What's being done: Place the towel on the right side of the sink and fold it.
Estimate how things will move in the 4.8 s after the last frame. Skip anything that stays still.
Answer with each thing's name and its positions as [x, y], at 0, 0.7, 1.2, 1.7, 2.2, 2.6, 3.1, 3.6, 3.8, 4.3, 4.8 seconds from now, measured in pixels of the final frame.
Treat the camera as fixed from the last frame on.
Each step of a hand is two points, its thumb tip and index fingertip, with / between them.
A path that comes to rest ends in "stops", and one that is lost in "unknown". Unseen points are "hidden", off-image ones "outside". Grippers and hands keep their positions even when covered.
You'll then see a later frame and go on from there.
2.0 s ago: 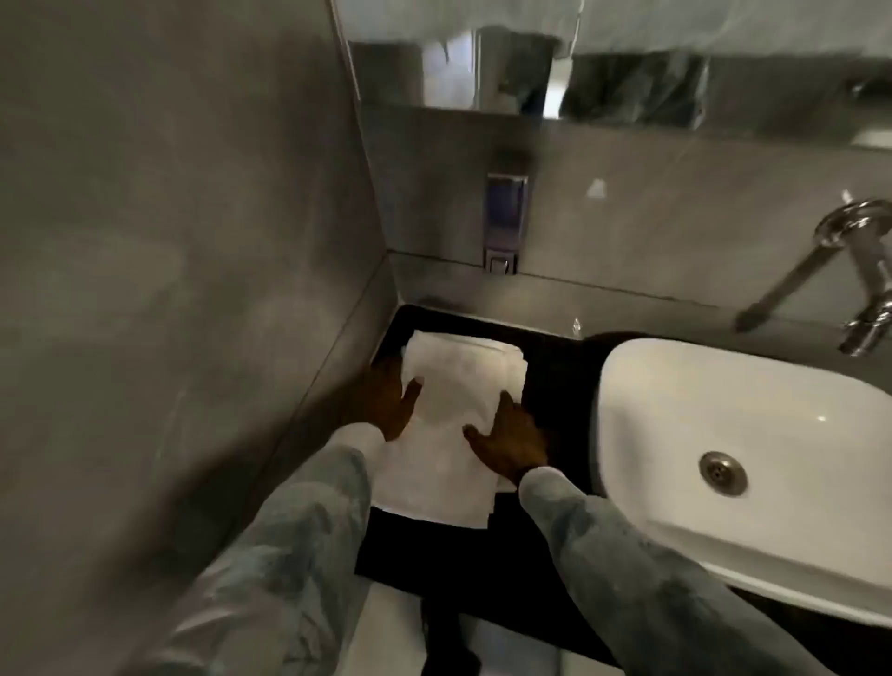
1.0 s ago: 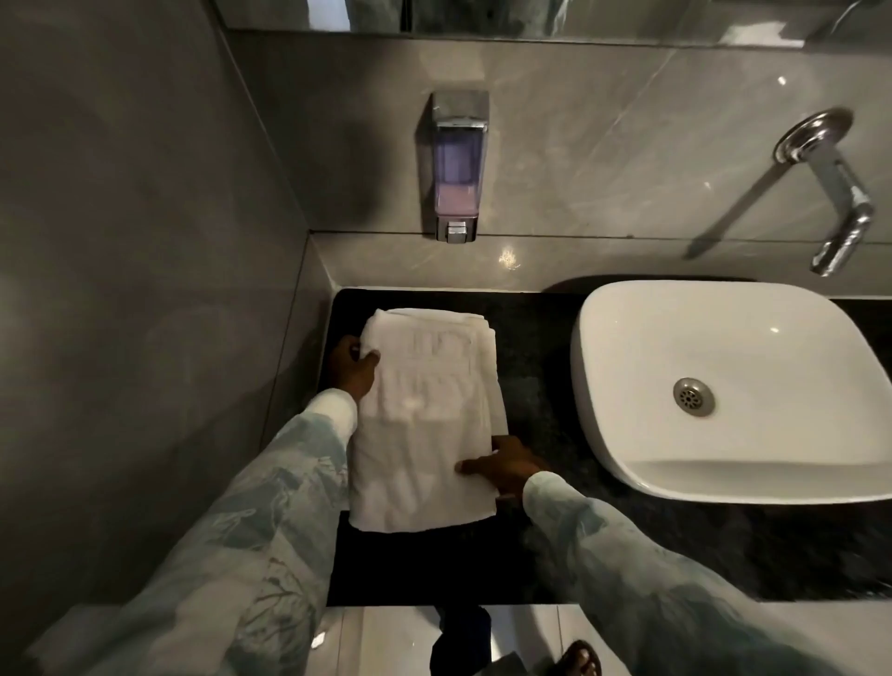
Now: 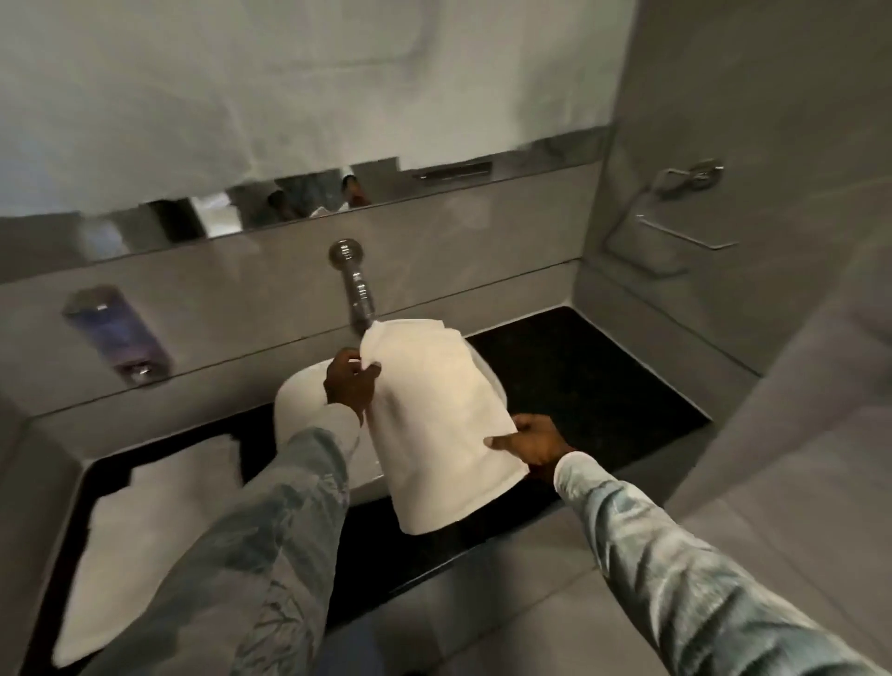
white towel: [438, 421] [581, 363] [573, 375] [575, 374] [578, 392] [579, 388] [580, 385] [579, 390] stops
left hand: [381, 367]/[371, 364] [543, 333]/[534, 332] [566, 359]/[562, 350] [575, 361]/[565, 337] [529, 342]/[524, 335] [529, 340]/[527, 337] [533, 334]/[530, 340] [527, 344]/[528, 340] [526, 346]/[529, 341] [532, 350]/[533, 343] [536, 355]/[539, 349]
right hand: [484, 449]/[496, 441] [620, 383]/[635, 384] [606, 382]/[613, 371] [589, 395]/[595, 370] [577, 337]/[571, 320] [575, 339]/[572, 330] [590, 339]/[585, 337] [576, 337]/[575, 333] [581, 342]/[578, 335] [579, 340]/[581, 335] [593, 361]/[588, 351]

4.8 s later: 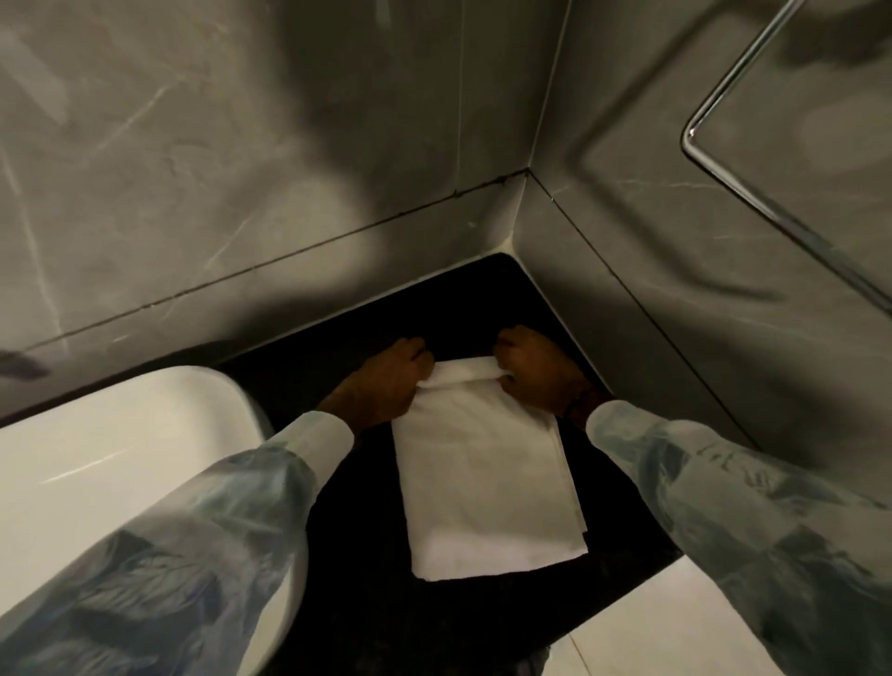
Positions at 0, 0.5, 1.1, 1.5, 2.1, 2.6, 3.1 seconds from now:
white towel: [485, 467] [483, 474] [482, 485] [486, 491] [488, 505] [489, 527] [500, 550]
left hand: [414, 386]/[423, 367] [423, 395]/[426, 367] [427, 403]/[430, 387] [437, 436]/[431, 415] [430, 469]/[430, 435] [430, 512]/[427, 475] [445, 578]/[433, 518]
right hand: [518, 393]/[512, 373] [500, 378]/[502, 359] [509, 420]/[508, 407] [500, 426]/[506, 412] [511, 475]/[505, 451] [523, 518]/[516, 475] [531, 567]/[510, 504]

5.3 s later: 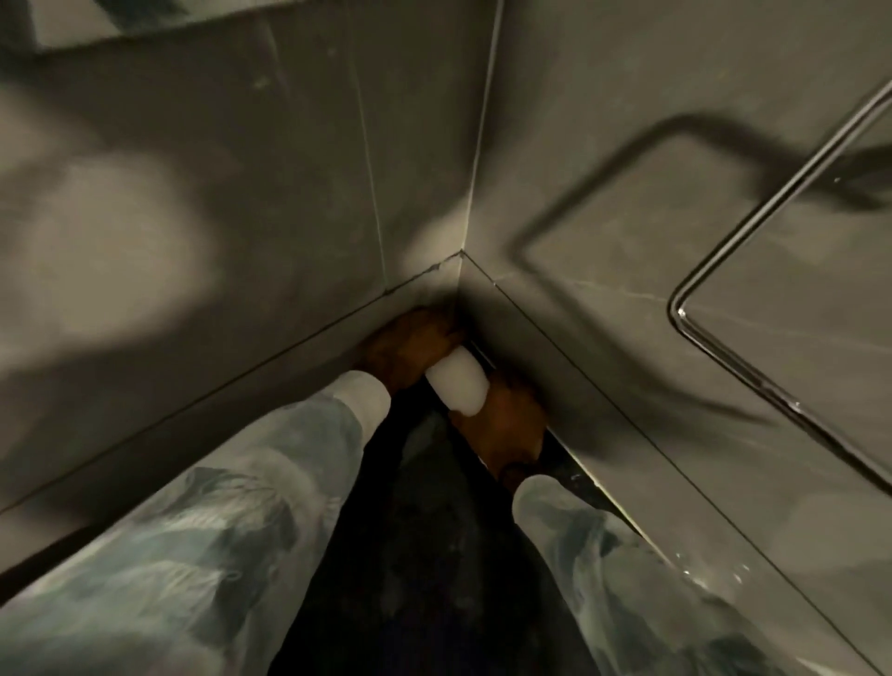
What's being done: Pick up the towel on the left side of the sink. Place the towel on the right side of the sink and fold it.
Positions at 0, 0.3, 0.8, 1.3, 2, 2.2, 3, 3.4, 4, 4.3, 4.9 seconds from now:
left hand: [472, 341]/[468, 308] [432, 362]/[451, 325] [306, 675]/[270, 566] unknown
right hand: [449, 415]/[485, 391] [450, 435]/[500, 377] [438, 662]/[472, 516] unknown

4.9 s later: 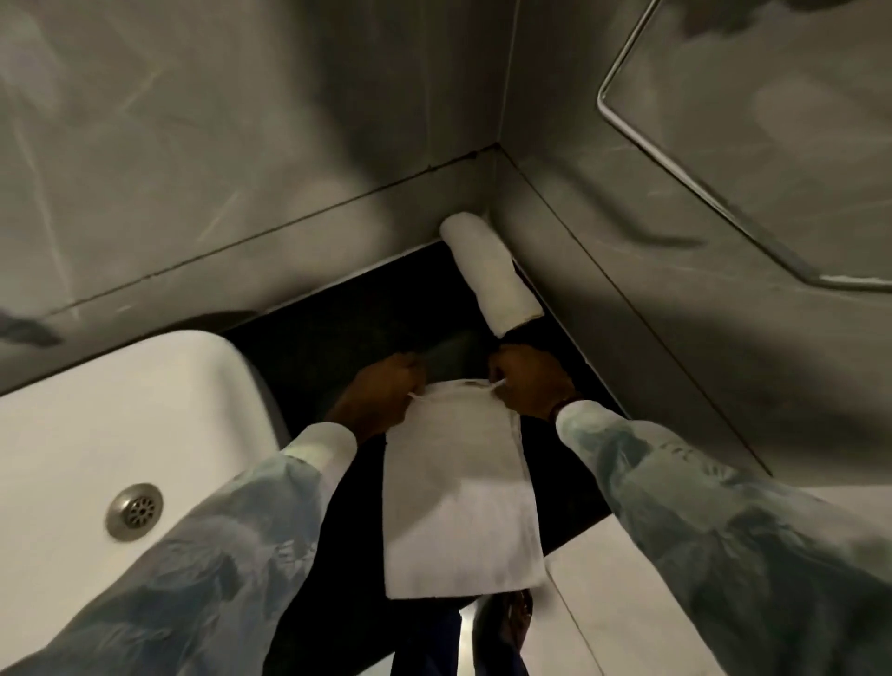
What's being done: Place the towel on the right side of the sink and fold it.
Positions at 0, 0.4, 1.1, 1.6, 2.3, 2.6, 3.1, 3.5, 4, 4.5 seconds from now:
white towel: [460, 491] [460, 493] [459, 502] [457, 508] [458, 526] [457, 533] [460, 556] [457, 562] [441, 584] [452, 603]
left hand: [405, 394]/[417, 385] [408, 396]/[414, 383] [402, 429]/[417, 402] [408, 423]/[412, 405] [412, 476]/[415, 447] [411, 476]/[415, 446] [422, 543]/[409, 524] [409, 543]/[410, 500] [406, 569]/[407, 538] [410, 632]/[405, 595]
right hand: [505, 392]/[498, 384] [483, 404]/[505, 404] [477, 420]/[492, 420] [481, 430]/[483, 427] [481, 475]/[472, 458] [471, 486]/[481, 475] [474, 523]/[467, 494] [470, 542]/[479, 528] [482, 590]/[475, 561] [476, 631]/[481, 583]

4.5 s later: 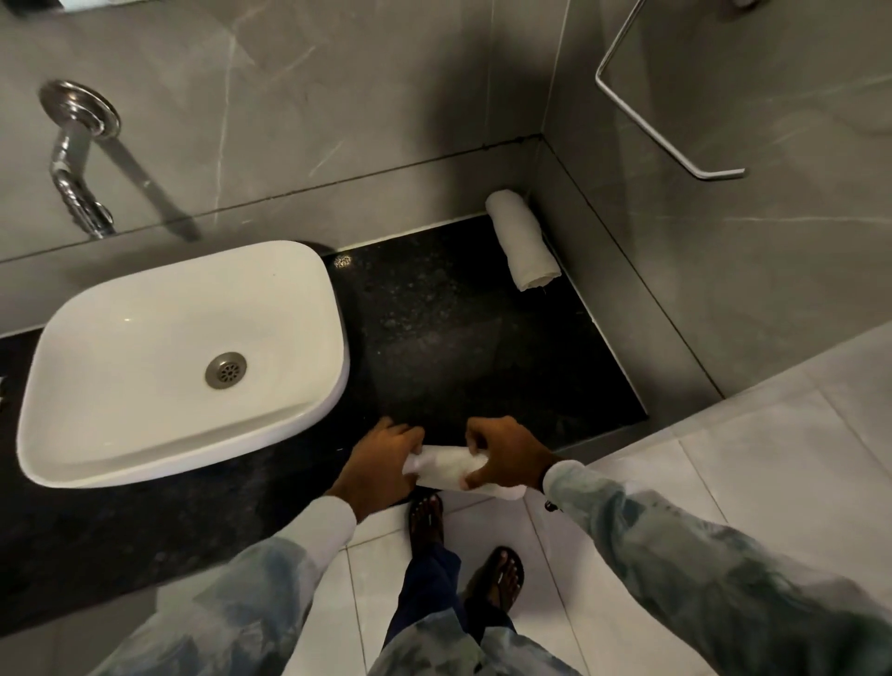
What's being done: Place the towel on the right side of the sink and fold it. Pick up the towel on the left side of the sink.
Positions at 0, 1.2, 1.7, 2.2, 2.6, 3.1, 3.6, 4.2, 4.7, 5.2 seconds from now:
white towel: [449, 468] [475, 254] [478, 253] stops
left hand: [413, 482]/[414, 455] [471, 222]/[480, 217] unknown
right hand: [464, 486]/[473, 455] [467, 259]/[488, 247] [465, 260]/[493, 239] [471, 248]/[499, 238] [482, 265]/[514, 227] [219, 358]/[233, 282] outside outside outside outside

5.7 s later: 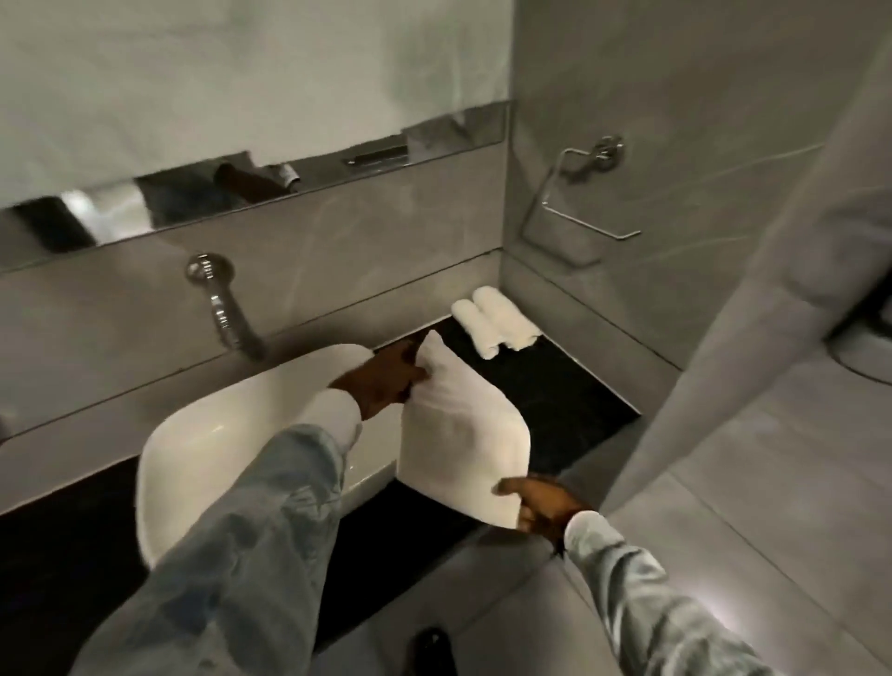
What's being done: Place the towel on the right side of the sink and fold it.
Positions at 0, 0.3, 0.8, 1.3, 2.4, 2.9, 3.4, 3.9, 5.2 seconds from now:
white towel: [463, 435] [516, 415] [512, 435] [512, 440] [513, 447] [519, 455] [513, 443] [515, 452] [521, 471]
left hand: [436, 372]/[439, 351] [476, 373]/[476, 365] [476, 393]/[477, 378] [477, 389]/[479, 378] [479, 396]/[487, 382] [481, 414]/[494, 400] [476, 409]/[479, 405] [480, 418]/[482, 399] [489, 456]/[491, 435]
right hand: [489, 501]/[493, 501] [546, 463]/[553, 461] [546, 474]/[565, 476] [532, 395]/[536, 371] [533, 400]/[530, 390] [539, 414]/[538, 411] [536, 407]/[540, 408] [538, 422]/[537, 408] [537, 447]/[536, 433]

